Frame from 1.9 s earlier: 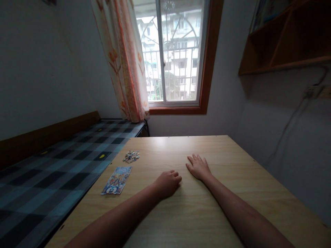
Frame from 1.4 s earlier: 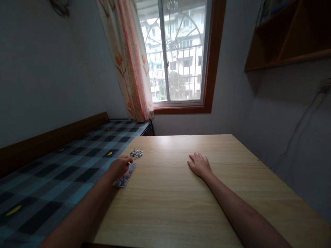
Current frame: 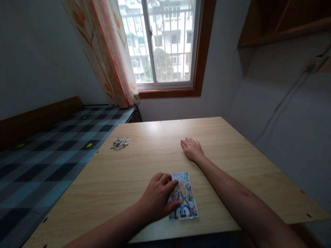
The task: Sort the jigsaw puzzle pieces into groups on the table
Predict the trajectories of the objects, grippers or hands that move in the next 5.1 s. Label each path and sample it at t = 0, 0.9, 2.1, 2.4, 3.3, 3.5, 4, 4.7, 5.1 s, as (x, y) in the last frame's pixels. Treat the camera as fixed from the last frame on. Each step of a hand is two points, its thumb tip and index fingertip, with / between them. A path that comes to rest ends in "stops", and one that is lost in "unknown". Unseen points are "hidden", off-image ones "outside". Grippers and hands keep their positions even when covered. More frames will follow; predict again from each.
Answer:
Bluey puzzle picture card: (182, 195) (179, 203) (179, 198) stops
pile of jigsaw pieces: (120, 144) (120, 144) (130, 142) (150, 145) (172, 156) (174, 157) (176, 157) (175, 161) (173, 161)
left hand: (181, 205)/(179, 183) (177, 220)/(176, 187) (134, 143)/(133, 137) (154, 148)/(154, 140) (164, 147)/(167, 144) (167, 150)/(169, 146) (174, 157)/(174, 147) (167, 154)/(170, 147) (163, 153)/(166, 147)
right hand: (182, 143)/(182, 141) (182, 146)/(181, 142) (181, 148)/(181, 142) (181, 147)/(181, 142) (185, 148)/(179, 145) (182, 151)/(175, 147) (180, 152)/(175, 146) (184, 154)/(179, 152) (185, 153)/(180, 150)

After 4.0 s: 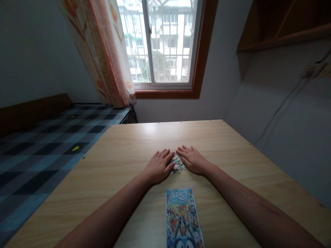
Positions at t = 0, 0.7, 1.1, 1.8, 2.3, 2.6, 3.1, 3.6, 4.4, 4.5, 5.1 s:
purplish jigsaw piece: hidden hidden hidden hidden hidden hidden hidden (182, 166) (189, 154) (189, 154) (177, 154)
left hand: (174, 164)/(175, 153) (167, 160)/(170, 153) (162, 160)/(165, 152) (161, 161)/(165, 153) (159, 161)/(164, 154) (160, 162)/(164, 154) (161, 162)/(165, 154) (161, 162)/(165, 154) (162, 161)/(167, 158) (161, 160)/(167, 157) (168, 160)/(170, 155)
right hand: (181, 158)/(175, 151) (186, 161)/(180, 158) (187, 159)/(181, 156) (185, 169)/(184, 167) (185, 169)/(183, 169) (184, 169)/(184, 170) (185, 169)/(184, 170) (184, 167)/(183, 169) (194, 150)/(189, 148) (194, 153)/(189, 153) (187, 155)/(179, 153)

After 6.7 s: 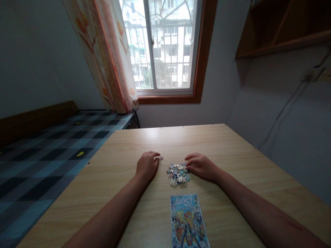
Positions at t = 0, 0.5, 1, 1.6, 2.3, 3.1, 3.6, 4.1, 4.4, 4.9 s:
purplish jigsaw piece: (161, 158) (160, 151) (154, 147) (147, 142) (148, 142) (145, 141) stops
light blue jigsaw piece: (185, 165) (190, 158) (191, 157) (189, 158) (181, 153) (178, 153) (162, 144) (149, 138) (147, 139) (146, 139)
left hand: (157, 158)/(160, 157) (160, 157)/(159, 151) (152, 150)/(150, 143) (147, 147)/(146, 143) (146, 146)/(147, 143) (145, 145)/(144, 141) (142, 143)/(143, 142) stops
right hand: (188, 168)/(186, 169) (193, 154)/(191, 155) (194, 155)/(191, 150) (191, 159)/(187, 156) (180, 149)/(176, 147) (181, 154)/(177, 152) (158, 143)/(155, 141) (150, 138)/(148, 140) (150, 140)/(147, 139) (150, 141)/(147, 141)

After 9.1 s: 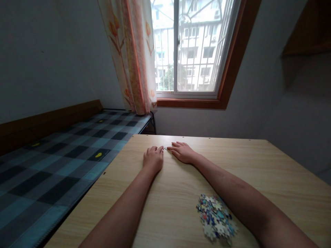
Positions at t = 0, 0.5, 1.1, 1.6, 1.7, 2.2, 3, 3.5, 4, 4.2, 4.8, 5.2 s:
left hand: (162, 151)/(163, 148) (161, 150)/(162, 147) (161, 150)/(162, 148) (160, 150)/(161, 147) (157, 148)/(158, 146) (151, 149)/(152, 146) (157, 149)/(159, 147) (160, 150)/(161, 142) (164, 151)/(166, 146) (164, 151)/(166, 146) (164, 150)/(166, 146) (162, 149)/(163, 143)
right hand: (171, 151)/(167, 148) (172, 151)/(167, 147) (172, 152)/(167, 148) (172, 151)/(167, 146) (172, 148)/(168, 144) (182, 138)/(178, 135) (227, 169)/(220, 166) (224, 170)/(217, 167) stops

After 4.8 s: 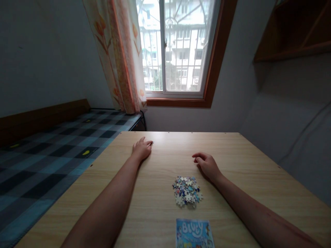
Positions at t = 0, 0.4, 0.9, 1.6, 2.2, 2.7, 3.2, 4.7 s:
small dark jigsaw piece: hidden hidden hidden hidden hidden hidden (176, 176) (164, 151)
left hand: (149, 145)/(152, 142) (148, 145)/(149, 139) (167, 149)/(168, 150) (182, 179)/(174, 174) (175, 181)/(173, 174) (173, 178)/(172, 173) (172, 178)/(177, 177) (163, 151)/(164, 150)
right hand: (197, 159)/(192, 158) (197, 158)/(193, 157) (189, 168)/(186, 167) (190, 169)/(189, 168) (199, 184)/(186, 167) (200, 187)/(191, 177) (201, 190)/(194, 184) (204, 165)/(199, 160)

